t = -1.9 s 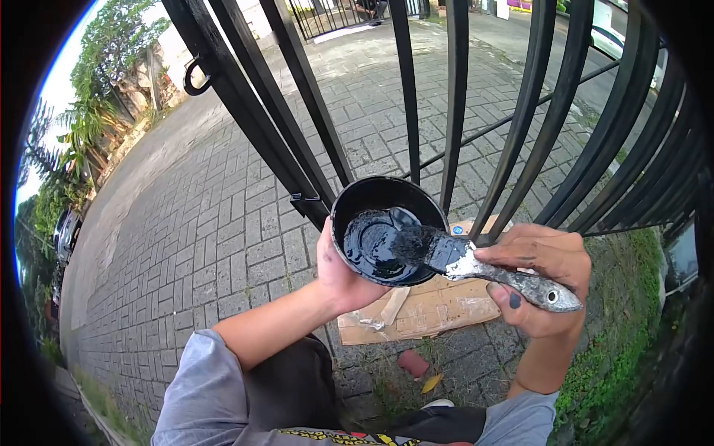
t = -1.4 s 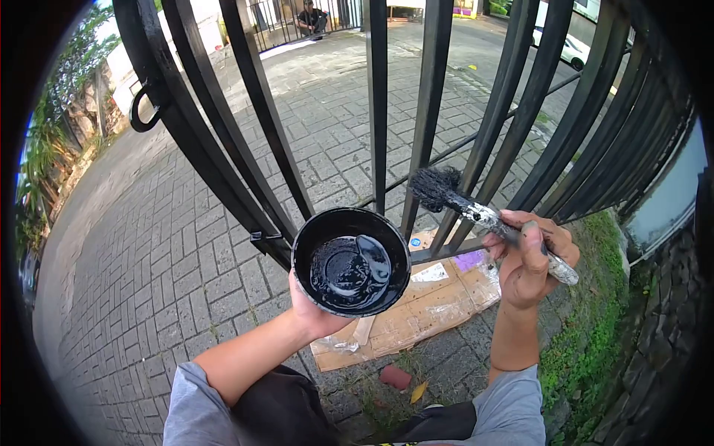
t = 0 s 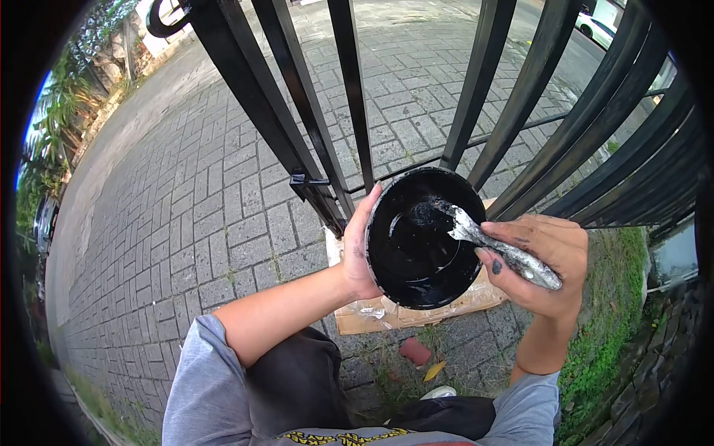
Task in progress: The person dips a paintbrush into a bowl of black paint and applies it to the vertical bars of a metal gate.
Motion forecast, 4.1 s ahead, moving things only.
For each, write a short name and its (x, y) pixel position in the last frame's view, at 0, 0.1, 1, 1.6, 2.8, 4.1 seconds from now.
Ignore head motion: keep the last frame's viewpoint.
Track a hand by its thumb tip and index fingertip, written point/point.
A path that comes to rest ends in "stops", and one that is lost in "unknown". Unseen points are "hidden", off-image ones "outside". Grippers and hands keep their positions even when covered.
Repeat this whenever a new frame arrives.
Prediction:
black paint bowl: (426, 239) (427, 238) (424, 237) (424, 241) (424, 248) (417, 301)
paint-stained paintbrush: (480, 236) (477, 232) (483, 235) (519, 225) (585, 210) (547, 166)
left hand: (367, 183)/(431, 190) (373, 184)/(436, 192) (374, 191)/(432, 196) (380, 195)/(432, 204) (384, 203)/(431, 210) (408, 241)/(432, 264)
right hand: (485, 255)/(490, 223) (482, 253)/(486, 225) (489, 243)/(494, 219) (536, 217)/(562, 213) (637, 242)/(607, 223) (548, 191)/(564, 159)

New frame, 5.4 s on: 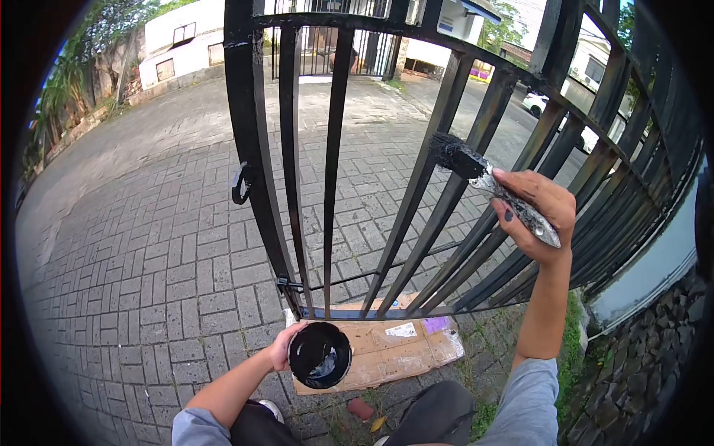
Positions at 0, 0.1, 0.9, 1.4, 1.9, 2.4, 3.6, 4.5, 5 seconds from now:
black paint bowl: (319, 356) (315, 352) (289, 390) (305, 371) (290, 338) (276, 327) (255, 331) (261, 328) (266, 328)
paint-stained paintbrush: (493, 186) (507, 170) (487, 194) (517, 181) (504, 146) (512, 143) (516, 98) (464, 100) (427, 86)
left hand: (304, 320)/(326, 332) (293, 317)/(318, 327) (243, 368)/(269, 353) (270, 365)/(296, 342) (257, 339)/(288, 319) (238, 327)/(269, 304) (217, 337)/(242, 312) (225, 330)/(251, 307) (228, 331)/(256, 306)
right hand: (497, 203)/(498, 172) (510, 186)/(511, 154) (487, 208)/(496, 181) (518, 196)/(521, 165) (504, 164)/(504, 136) (515, 156)/(516, 130) (507, 98)/(521, 100) (449, 103)/(467, 102) (419, 91)/(436, 92)

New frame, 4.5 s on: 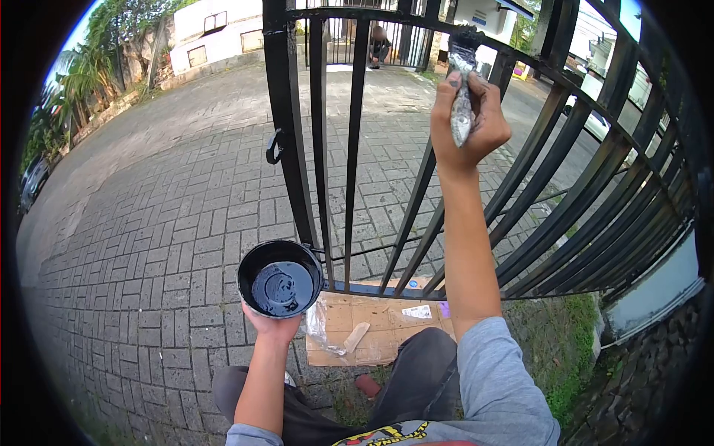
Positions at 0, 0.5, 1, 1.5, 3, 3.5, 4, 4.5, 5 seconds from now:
paint-stained paintbrush: (461, 76) (425, 64) (384, 47) (341, 55) (387, 57) (312, 54) (389, 32) (471, 62) (477, 109)
left hand: (246, 279)/(272, 260) (249, 280)/(278, 259) (244, 281)/(272, 260) (239, 278)/(268, 255) (233, 288)/(260, 266) (235, 285)/(262, 262) (239, 282)/(266, 259) stops
right hand: (447, 79)/(464, 78) (419, 67)/(433, 68) (369, 47)/(384, 56) (327, 59)/(342, 62) (377, 54)/(389, 51) (307, 67)/(321, 51) (382, 48)/(400, 37) (464, 67)/(474, 64) (466, 112)/(481, 112)

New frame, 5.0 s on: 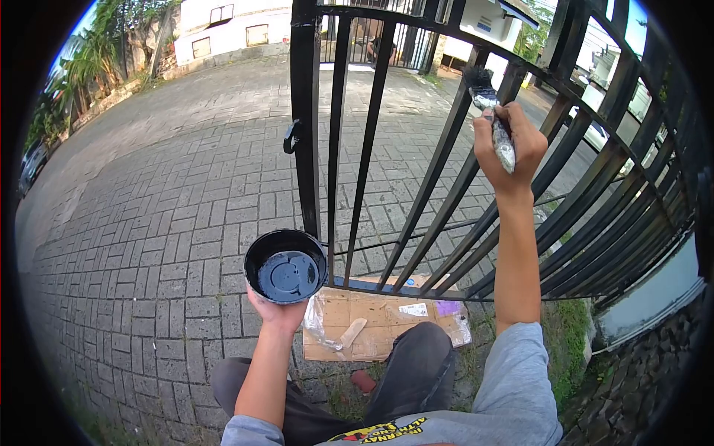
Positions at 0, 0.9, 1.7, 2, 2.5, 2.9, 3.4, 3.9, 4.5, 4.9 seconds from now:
black paint bowl: (286, 266) (297, 265) (303, 267) (305, 268) (302, 271) (303, 270) (307, 273) (299, 276) (295, 274) (303, 273)
paint-stained paintbrush: (491, 113) (481, 141) (425, 239) (483, 160) (433, 234) (440, 219) (487, 158) (488, 178) (479, 190) (457, 213)
right hand: (481, 115)/(494, 116) (471, 157)/(480, 145) (423, 245)/(425, 240) (477, 173)/(484, 161) (430, 239)/(434, 234) (439, 225)/(443, 217) (492, 159)/(491, 157) (494, 182)/(495, 173) (483, 192)/(482, 185) (475, 240)/(459, 222)

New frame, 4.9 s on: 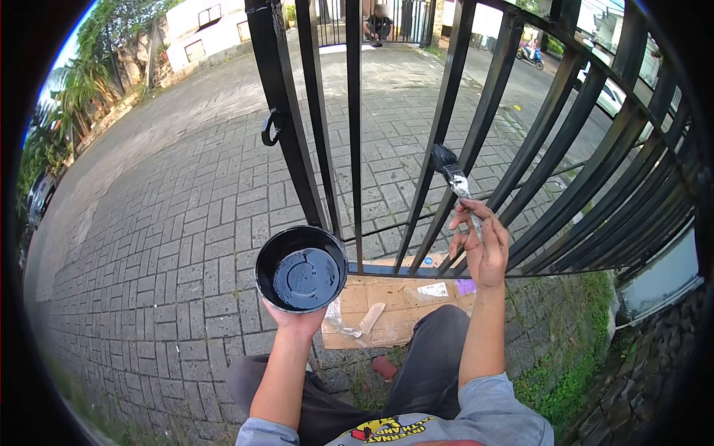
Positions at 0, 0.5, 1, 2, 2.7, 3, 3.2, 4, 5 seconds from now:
paint-stained paintbrush: (462, 191) (480, 132) (492, 122) (490, 92) (466, 134) (492, 103) (484, 83) (474, 98) (529, 57)
right hand: (485, 220)/(465, 200) (497, 160)/(494, 139) (515, 135)/(523, 135) (500, 112)/(508, 121) (470, 155)/(479, 171) (501, 129)/(506, 151) (495, 102)/(496, 126) (492, 110)/(506, 115) (550, 72)/(555, 81)

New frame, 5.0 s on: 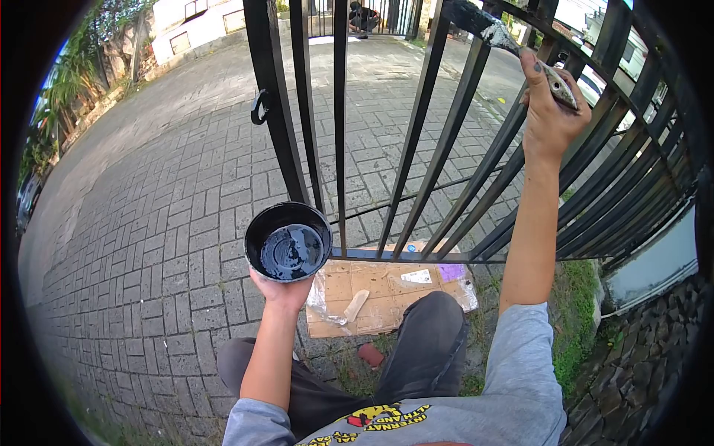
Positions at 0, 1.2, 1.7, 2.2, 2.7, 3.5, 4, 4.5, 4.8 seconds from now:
black paint bowl: (288, 242) (295, 240) (295, 240) (292, 241) (286, 243) (306, 254) (336, 260) (334, 266) (337, 277)
paint-stained paintbrush: (508, 42) (517, 26) (491, 29) (449, 94) (466, 77) (411, 215) (427, 233) (357, 261) (349, 282)
left hand: (252, 245)/(282, 220) (255, 242)/(288, 217) (255, 242)/(287, 218) (251, 243)/(286, 218) (246, 246)/(277, 220) (271, 251)/(300, 232) (294, 250)/(328, 237) (289, 252)/(323, 240) (299, 260)/(331, 249)
right hand: (527, 56)/(533, 65) (531, 40)/(519, 51) (495, 34)/(500, 39) (444, 95)/(463, 101) (467, 71)/(478, 76) (430, 216)/(433, 231) (450, 248)/(436, 236) (368, 270)/(370, 259) (355, 287)/(354, 281)

